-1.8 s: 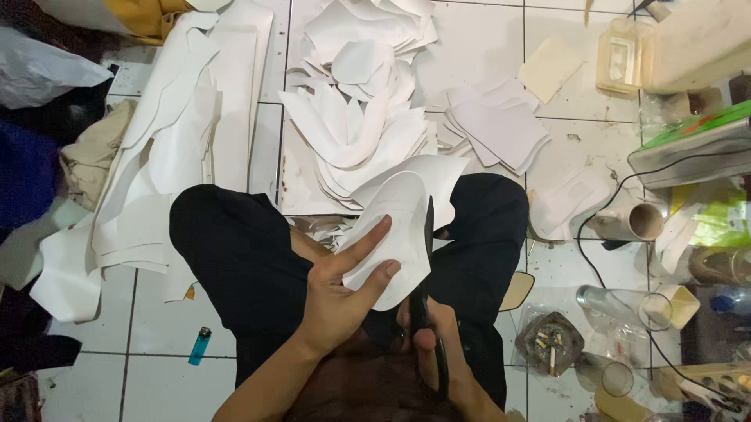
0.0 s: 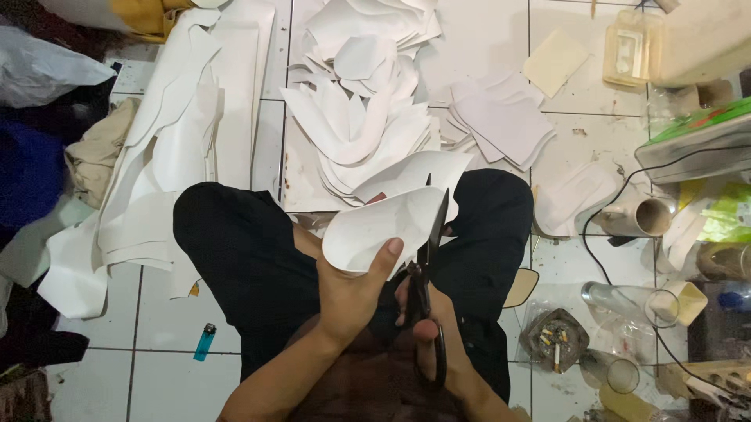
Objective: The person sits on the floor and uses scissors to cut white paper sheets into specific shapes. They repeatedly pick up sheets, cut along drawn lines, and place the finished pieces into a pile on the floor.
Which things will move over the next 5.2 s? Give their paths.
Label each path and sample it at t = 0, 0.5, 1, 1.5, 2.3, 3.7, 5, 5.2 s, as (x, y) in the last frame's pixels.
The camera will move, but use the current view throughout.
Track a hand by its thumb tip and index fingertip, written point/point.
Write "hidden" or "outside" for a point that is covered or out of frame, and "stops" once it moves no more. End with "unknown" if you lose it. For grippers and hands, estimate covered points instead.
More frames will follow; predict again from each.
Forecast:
large black scissors: (422, 272) (420, 280) (420, 287) (422, 279) (420, 273) (423, 285) (475, 228) (501, 216)
small rounded white paper piece: (381, 229) (373, 229) (371, 228) (379, 243) (378, 222) (378, 227) (399, 262) (405, 219)
left hand: (396, 248)/(375, 209) (380, 245)/(374, 219) (375, 244)/(375, 223) (382, 259)/(387, 237) (396, 246)/(393, 240) (386, 241)/(364, 261) (380, 239)/(380, 202) (405, 237)/(397, 227)
right hand: (368, 284)/(384, 281) (426, 345)/(416, 340) (412, 330)/(420, 346) (416, 315)/(417, 330) (429, 329)/(395, 319) (415, 310)/(407, 306) (423, 267)/(452, 257) (429, 235)/(460, 241)

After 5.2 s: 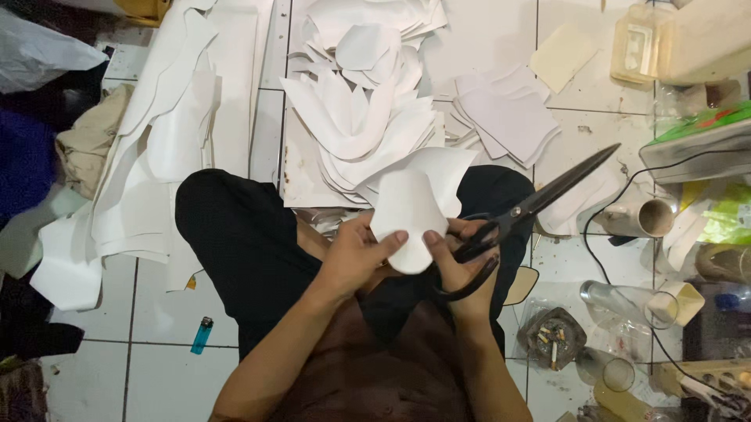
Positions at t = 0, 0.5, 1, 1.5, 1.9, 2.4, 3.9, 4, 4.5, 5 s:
large black scissors: (507, 219) (499, 230) (497, 241) (528, 214) (524, 229) (413, 297) (421, 288) (418, 289) (438, 267) (445, 262)
small rounded white paper piece: (408, 219) (367, 39) (367, 56) stops
large white sheet with pencil marks: (437, 173) (437, 173) (434, 174) (374, 256) (342, 219) (227, 180) (312, 214) (310, 210) (322, 182) (383, 238)
left hand: (408, 238)/(399, 227) (368, 59)/(346, 52) (403, 175)/(400, 170) (356, 221)/(365, 214) (411, 254)/(418, 262) (365, 220)/(338, 186) (396, 259)/(390, 231) (398, 260)/(394, 231) (357, 224)/(367, 203) (395, 287)/(392, 271)
right hand: (432, 236)/(464, 243) (459, 247)/(473, 254) (466, 260)/(472, 266) (474, 268)/(489, 244) (438, 255)/(472, 249) (405, 313)/(387, 291) (407, 320)/(413, 330) (406, 326)/(413, 336) (439, 310)/(414, 304) (449, 306)/(409, 247)

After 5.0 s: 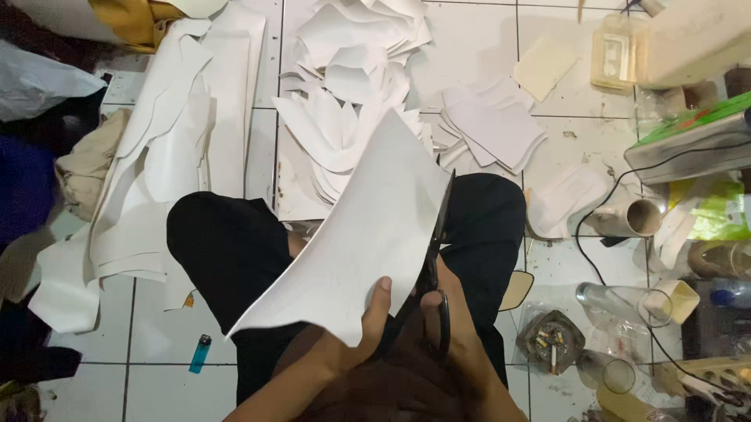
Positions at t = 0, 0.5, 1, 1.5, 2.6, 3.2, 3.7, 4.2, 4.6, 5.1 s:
large black scissors: (432, 264) (436, 273) (453, 269) (477, 223) (414, 279) (416, 277) (416, 283) (433, 265) (436, 265) (440, 262)
large white sheet with pencil marks: (366, 240) (360, 244) (323, 223) (355, 213) (282, 221) (315, 206) (309, 195) (358, 240) (351, 248) (358, 248)
left hand: (387, 292)/(383, 276) (386, 298)/(369, 251) (314, 277)/(319, 271) (387, 287)/(377, 242) (386, 251)/(389, 246) (390, 270)/(379, 244) (370, 270)/(361, 240) (375, 307)/(361, 265) (377, 313)/(375, 290) (370, 314)/(371, 278)
right hand: (435, 305)/(398, 252) (423, 298)/(416, 299) (456, 317)/(432, 312) (406, 267)/(421, 249) (400, 303)/(406, 320) (407, 295)/(401, 309) (412, 313)/(403, 318) (408, 295)/(412, 313) (417, 291)/(420, 306) (434, 309)/(423, 308)

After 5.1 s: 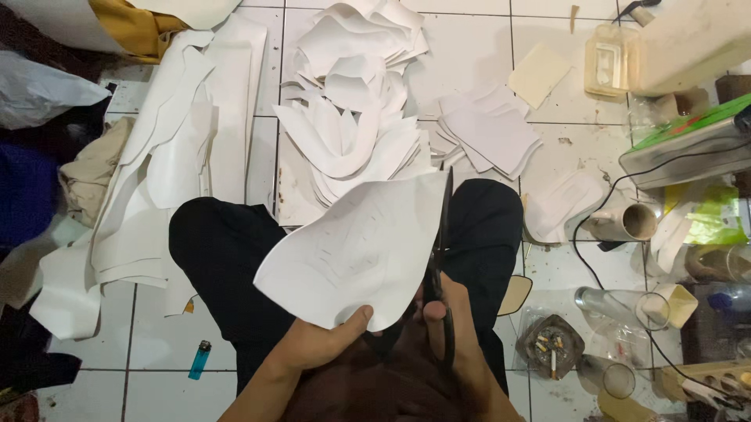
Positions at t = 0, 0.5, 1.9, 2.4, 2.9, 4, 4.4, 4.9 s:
large black scissors: (438, 264) (486, 239) (411, 299) (408, 293) (412, 294) (412, 296) (411, 298) (411, 303)
large white sheet with pencil marks: (358, 250) (369, 276) (357, 149) (360, 163) (364, 164) (376, 166) (382, 161) (392, 164)
left hand: (369, 315)/(370, 280) (327, 323)/(337, 294) (385, 238)/(356, 199) (386, 239)/(355, 202) (389, 243)/(359, 201) (389, 244)/(354, 180) (393, 251)/(366, 192) (396, 261)/(369, 194)
right hand: (432, 310)/(422, 310) (452, 290)/(437, 276) (413, 346)/(388, 312) (408, 334)/(401, 327) (412, 335)/(406, 329) (407, 333)/(413, 345) (412, 344)/(407, 342) (421, 356)/(410, 349)

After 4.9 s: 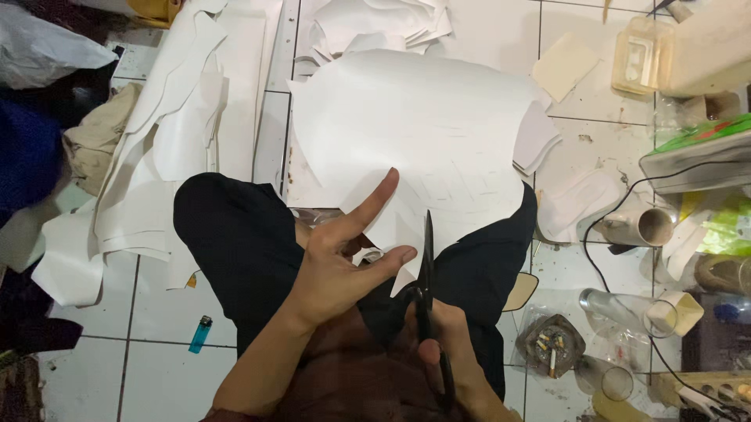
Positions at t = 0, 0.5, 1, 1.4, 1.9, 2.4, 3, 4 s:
large black scissors: (424, 299) (422, 301) (423, 305) (423, 309) (422, 311) (417, 315) (426, 310) (430, 309)
large white sheet with pencil marks: (417, 152) (422, 153) (434, 159) (449, 169) (457, 190) (448, 201) (463, 219) (419, 227)
left hand: (412, 255)/(390, 184) (411, 255)/(390, 187) (408, 262)/(397, 182) (401, 267)/(402, 183) (404, 282)/(415, 197) (398, 271)/(397, 175) (408, 273)/(413, 194) (406, 269)/(413, 193)
right hand: (434, 356)/(418, 344) (429, 352)/(413, 341) (436, 361)/(412, 351) (433, 363)/(416, 358) (433, 367)/(416, 358) (425, 373)/(404, 369) (414, 339)/(426, 344) (423, 338)/(416, 339)

